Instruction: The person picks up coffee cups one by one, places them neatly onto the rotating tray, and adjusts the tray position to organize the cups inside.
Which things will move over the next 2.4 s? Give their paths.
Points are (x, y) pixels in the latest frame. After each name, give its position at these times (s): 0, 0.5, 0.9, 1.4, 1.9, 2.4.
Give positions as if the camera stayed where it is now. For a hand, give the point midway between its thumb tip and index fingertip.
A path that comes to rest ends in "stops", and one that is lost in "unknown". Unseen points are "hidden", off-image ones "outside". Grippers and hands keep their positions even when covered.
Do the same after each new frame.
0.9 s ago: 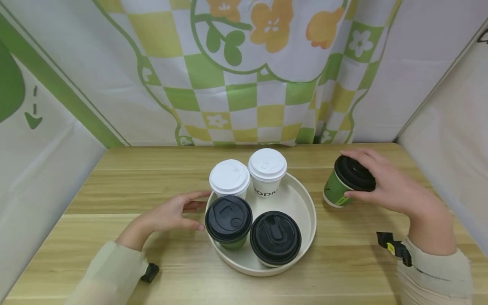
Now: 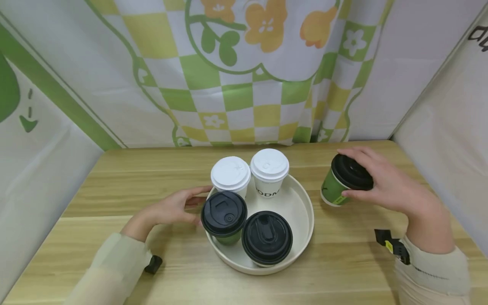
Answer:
left hand: (203, 202) (202, 205) (195, 217) (196, 213) (201, 208) (205, 207)

